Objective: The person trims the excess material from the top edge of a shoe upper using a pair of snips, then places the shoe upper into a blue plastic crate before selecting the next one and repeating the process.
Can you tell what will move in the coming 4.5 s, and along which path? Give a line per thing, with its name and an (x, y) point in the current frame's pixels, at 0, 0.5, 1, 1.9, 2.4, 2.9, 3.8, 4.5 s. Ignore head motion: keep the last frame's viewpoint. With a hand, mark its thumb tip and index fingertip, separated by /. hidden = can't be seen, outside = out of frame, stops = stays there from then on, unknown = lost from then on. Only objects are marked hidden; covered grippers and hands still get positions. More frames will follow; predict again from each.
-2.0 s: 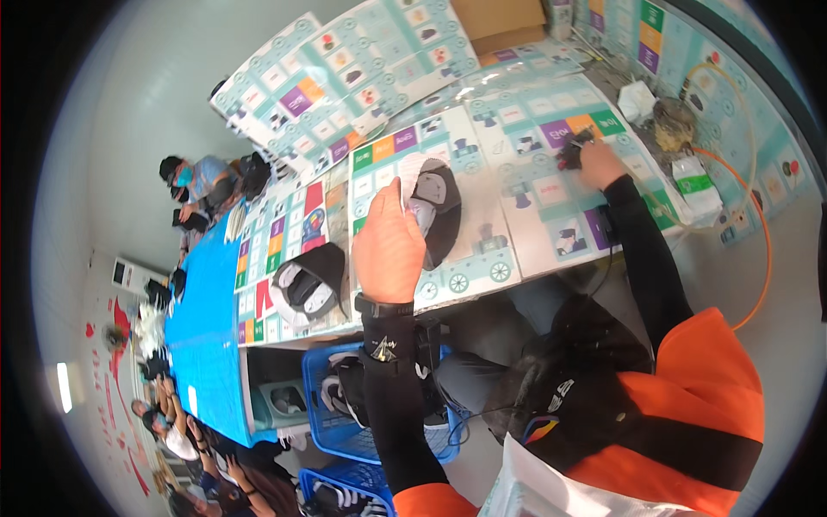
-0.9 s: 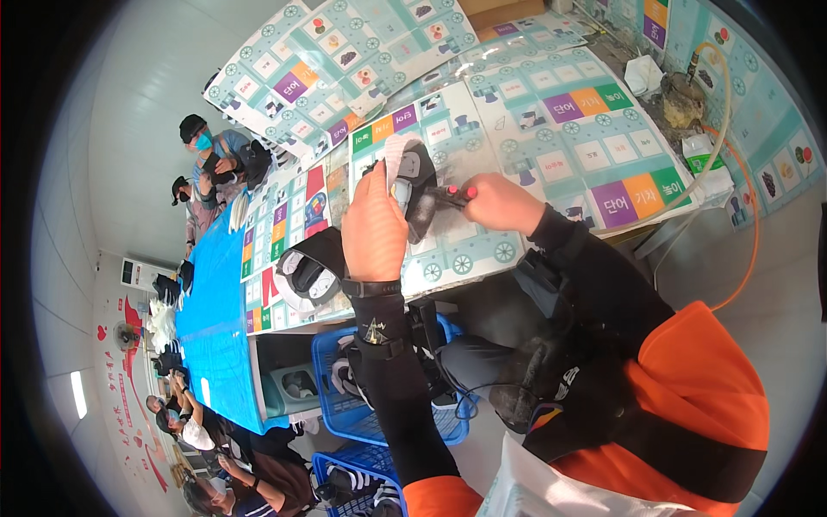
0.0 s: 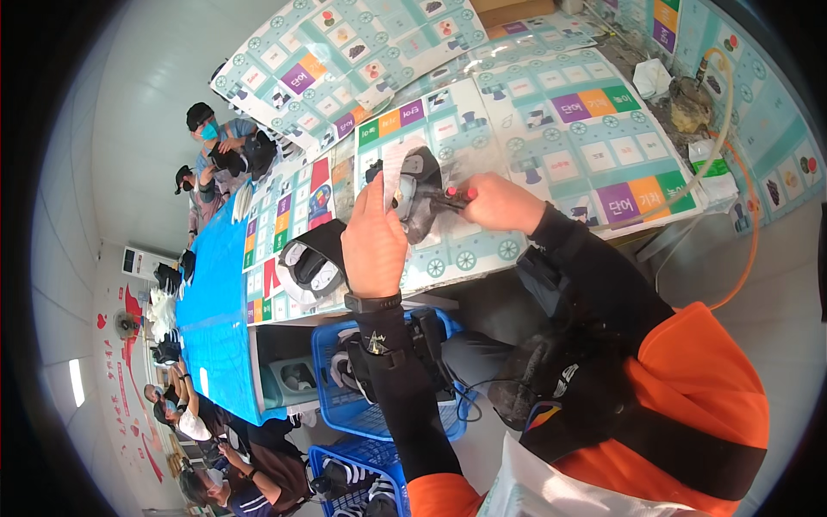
black and red spray gun with hose: (451, 198) (455, 187) (466, 179) (460, 222) (607, 112) (603, 128) stops
black and grey shoe upper: (413, 191) (414, 189) (414, 186) (405, 189) (267, 282) (197, 297) stops
black and grey shoe upper: (311, 262) (311, 262) (311, 262) (311, 262) (320, 258) (327, 254) (471, 371) (473, 372)
left hand: (389, 213)/(378, 174) (389, 207)/(378, 171) (391, 206)/(380, 171) (384, 210)/(373, 178) (240, 326)/(233, 320) (309, 253)/(302, 226) (436, 382)/(432, 383) (425, 375)/(432, 373)
right hand: (467, 210)/(467, 205) (474, 197)/(474, 198) (482, 187)/(481, 188) (476, 239)/(474, 234) (618, 125)/(613, 99) (522, 207)/(507, 193) (443, 346)/(435, 338) (450, 363)/(423, 350)

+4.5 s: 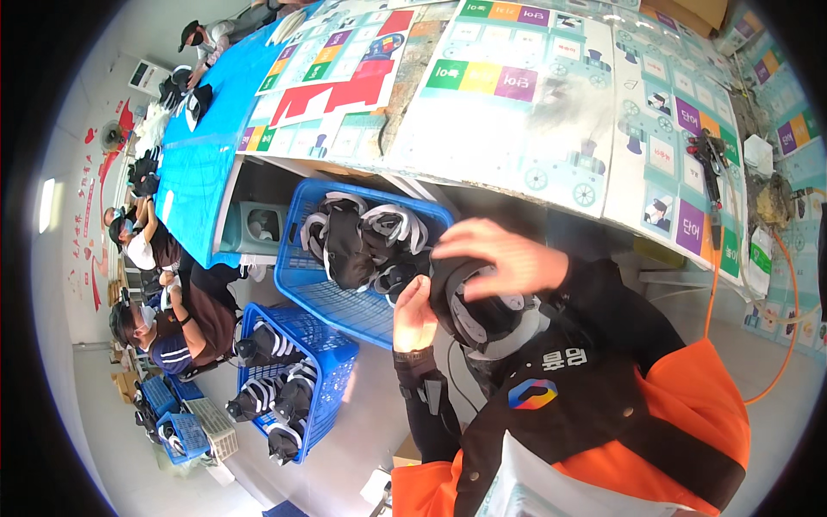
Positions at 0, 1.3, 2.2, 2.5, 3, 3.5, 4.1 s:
black and red spray gun with hose: (707, 154) (713, 143) (573, 125) (571, 118) (567, 127) (578, 122) (587, 120)
black and grey shoe upper: (485, 300) (557, 74) stops
left hand: (425, 278)/(434, 279) (540, 42)/(522, 42) (537, 47)/(519, 47) (532, 51)/(513, 50) stops
right hand: (468, 279)/(447, 250) (706, 163)/(716, 158) (589, 145)/(587, 145) (579, 144)/(577, 138) (577, 155)/(577, 148) (595, 143)/(588, 143) (605, 142)/(598, 137)

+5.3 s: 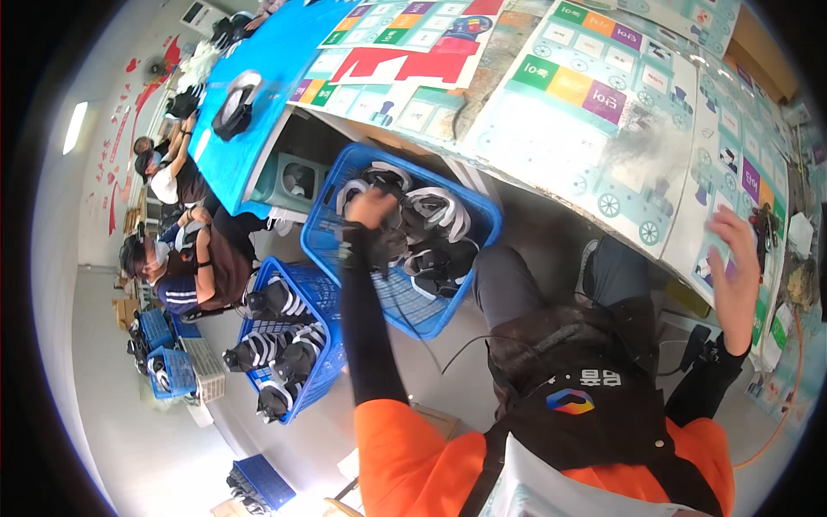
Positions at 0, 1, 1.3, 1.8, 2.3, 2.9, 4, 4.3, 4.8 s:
black and red spray gun with hose: (764, 229) (764, 229) (764, 229) (764, 229) (764, 229) (764, 229) (733, 202) (691, 186) (684, 183)
black and grey shoe upper: hidden (436, 237) (474, 287) (517, 297) (529, 307) (548, 305) (659, 120) (664, 128) (659, 130)
left hand: (392, 200)/(382, 198) (429, 226)/(428, 222) (530, 343)/(533, 333) (480, 284)/(474, 272) (488, 288)/(486, 289) (491, 291)/(478, 251) (702, 101)/(690, 88) (708, 109)/(694, 93) (700, 114)/(692, 95)
right hand: (721, 249)/(719, 225) (539, 289)/(536, 275) (488, 271)/(489, 248) (534, 279)/(535, 253) (540, 262)/(542, 260) (563, 269)/(541, 245) (724, 227)/(721, 211) (686, 210)/(686, 208) (680, 202)/(678, 204)

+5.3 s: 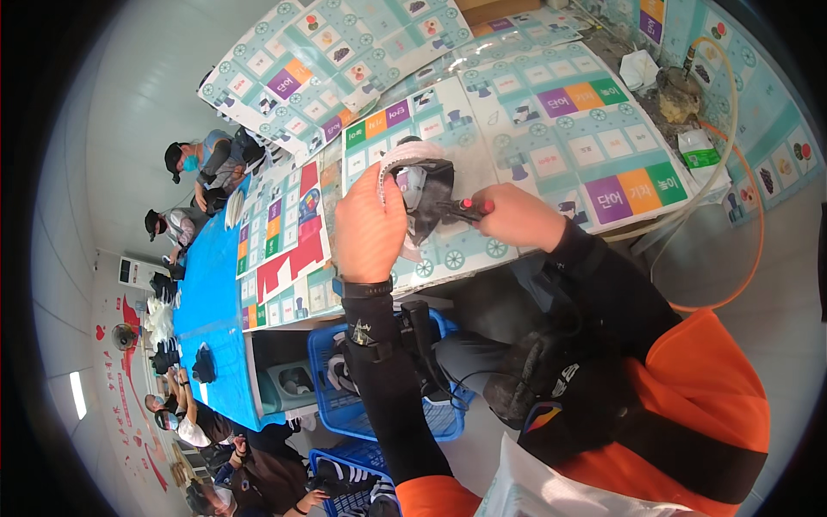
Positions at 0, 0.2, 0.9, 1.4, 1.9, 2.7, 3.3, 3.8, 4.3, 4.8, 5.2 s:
black and red spray gun with hose: (465, 209) (467, 214) (475, 199) (485, 190) (519, 173) (584, 120) stops
black and grey shoe upper: (419, 191) (419, 191) (423, 185) (424, 186) (394, 210) (222, 312) stops
black and grey shoe upper: hidden hidden hidden hidden hidden (366, 377) (386, 375) (405, 389) (477, 378) (470, 382) (453, 367)
left hand: (390, 180)/(383, 166) (388, 176)/(383, 161) (395, 168)/(387, 153) (394, 172)/(388, 158) (340, 235)/(341, 256) (377, 379)/(361, 384) (403, 373)/(395, 374) (443, 375)/(436, 374) (437, 376)/(425, 371) (416, 381)/(422, 375) (412, 401)/(392, 378)
right hand: (481, 222)/(485, 220) (483, 230)/(483, 226) (492, 210)/(492, 206) (501, 201)/(505, 198) (529, 192)/(521, 176) (535, 216)/(527, 197) (535, 223)/(529, 204) (412, 374)/(399, 346) (453, 346)/(451, 340) (447, 341)/(450, 348) (446, 334)/(413, 326)

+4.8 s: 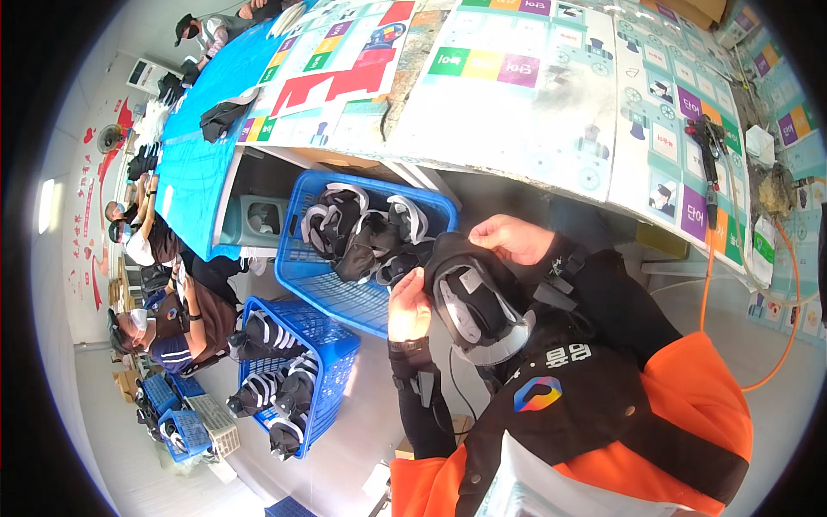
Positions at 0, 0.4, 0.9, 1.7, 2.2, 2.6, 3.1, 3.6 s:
black and red spray gun with hose: (706, 137) (706, 137) (706, 137) (621, 107) (591, 103) (589, 95) (578, 106) (599, 95)
black and grey shoe upper: (474, 297) (480, 276) (461, 111) (533, 69) (532, 73) (528, 75) (521, 72) (522, 72)
left hand: (417, 269)/(427, 265) (417, 292)/(401, 254) (415, 122)/(405, 99) (570, 35)/(542, 29) (553, 45)/(539, 32) (543, 45)/(527, 36) (540, 43)/(521, 37) (541, 41)/(518, 37)
right hand: (472, 242)/(471, 250) (494, 234)/(467, 206) (604, 124)/(617, 93) (620, 137)/(615, 139) (598, 124)/(595, 131) (589, 115)/(589, 114) (578, 131)/(576, 127) (593, 118)/(588, 119)

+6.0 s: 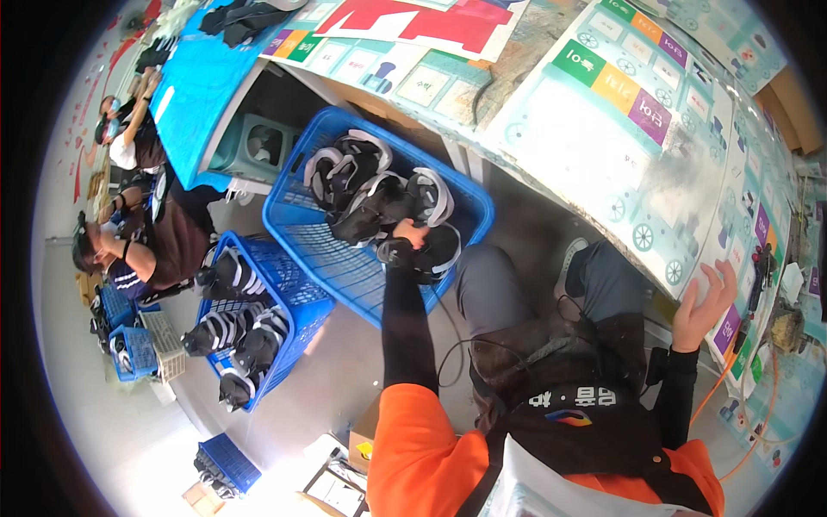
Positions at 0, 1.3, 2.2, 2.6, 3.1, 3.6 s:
black and grey shoe upper: (377, 207) (355, 216) (415, 285) (397, 290) (378, 268) (447, 337)
left hand: (422, 227)/(407, 220) (356, 218)/(355, 214) (376, 322)/(368, 315) (359, 305)/(343, 306) (340, 289)/(333, 287) (394, 333)/(394, 305)
right hand: (700, 282)/(707, 268) (637, 309)/(637, 301) (457, 279)/(461, 257) (440, 286)/(446, 269) (415, 283)/(419, 264) (460, 315)/(452, 282)

